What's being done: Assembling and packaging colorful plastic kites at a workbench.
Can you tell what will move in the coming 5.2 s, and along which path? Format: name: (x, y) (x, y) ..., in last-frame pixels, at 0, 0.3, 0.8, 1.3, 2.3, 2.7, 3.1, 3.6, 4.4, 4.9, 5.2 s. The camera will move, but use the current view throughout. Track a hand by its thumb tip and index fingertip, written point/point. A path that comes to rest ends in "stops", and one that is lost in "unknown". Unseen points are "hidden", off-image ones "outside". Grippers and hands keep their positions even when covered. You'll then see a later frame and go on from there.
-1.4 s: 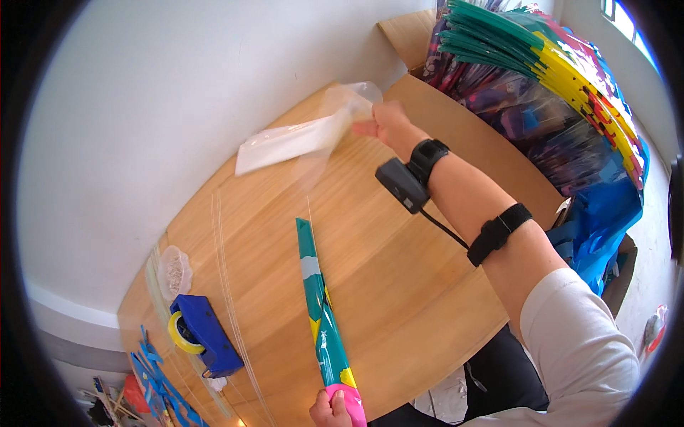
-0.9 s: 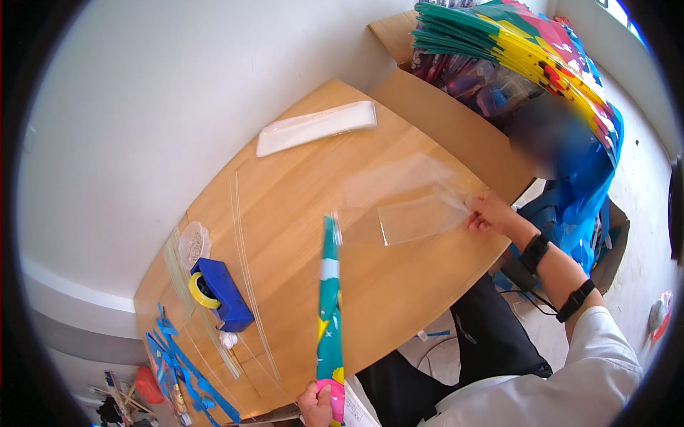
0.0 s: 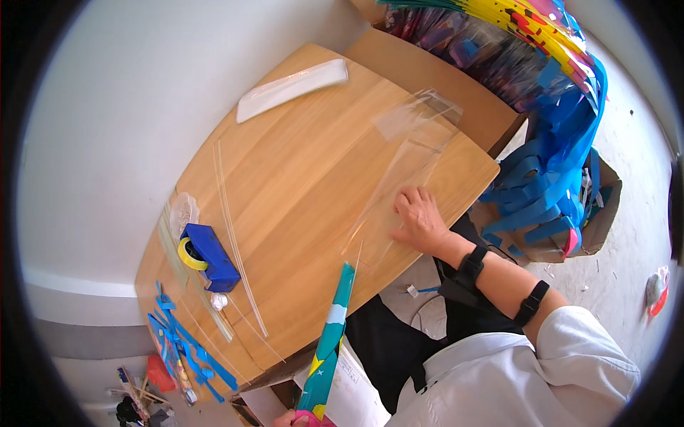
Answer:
rolled colorful kite: (320, 379) (311, 386) (315, 369) (336, 355) (312, 265) (287, 242) (285, 226) (277, 206) (280, 203) (284, 203) (279, 208)
clear plastic sleeve: (404, 176) (402, 184) (407, 176) (388, 208) (268, 205) (273, 225) (279, 220) (283, 216) (288, 215) (292, 215) (284, 217)
left hand: (309, 418)/(313, 416) outside (292, 408)/(294, 409) (323, 390)/(329, 390) (388, 343)/(392, 332) (360, 328)/(355, 314) (362, 331)/(334, 325) (333, 300)/(337, 298) (341, 304)/(342, 311) (345, 313)/(339, 302) (342, 316)/(340, 290)
right hand: (395, 229)/(398, 207) (385, 257)/(383, 238) (374, 248)/(377, 241) (366, 325)/(365, 315) (323, 270)/(320, 259) (331, 297)/(325, 287) (343, 300)/(335, 288) (354, 294)/(347, 292) (348, 308)/(348, 304) (430, 227)/(425, 222) (371, 288)/(351, 286)

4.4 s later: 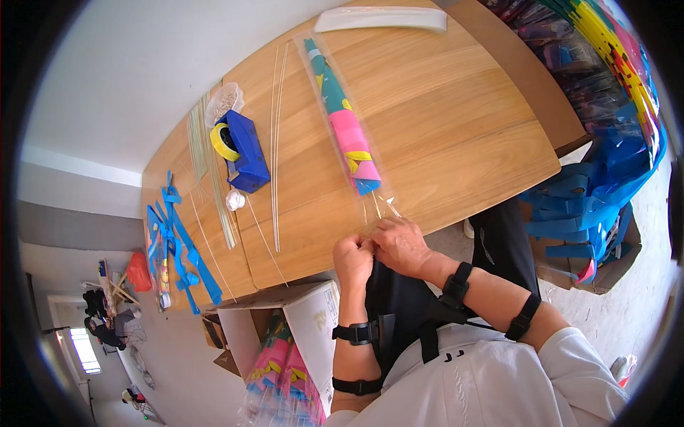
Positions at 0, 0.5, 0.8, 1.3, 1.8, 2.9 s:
left hand: (367, 241)/(365, 249) (370, 252)/(366, 238) (367, 252)/(378, 223) (376, 251)/(375, 234) (369, 237)/(366, 235) (375, 213)/(366, 215)
right hand: (377, 246)/(378, 242) (491, 190)/(490, 183) (411, 231)/(391, 222) (424, 235)/(411, 225) (411, 227)/(412, 223) (388, 214)/(404, 212)

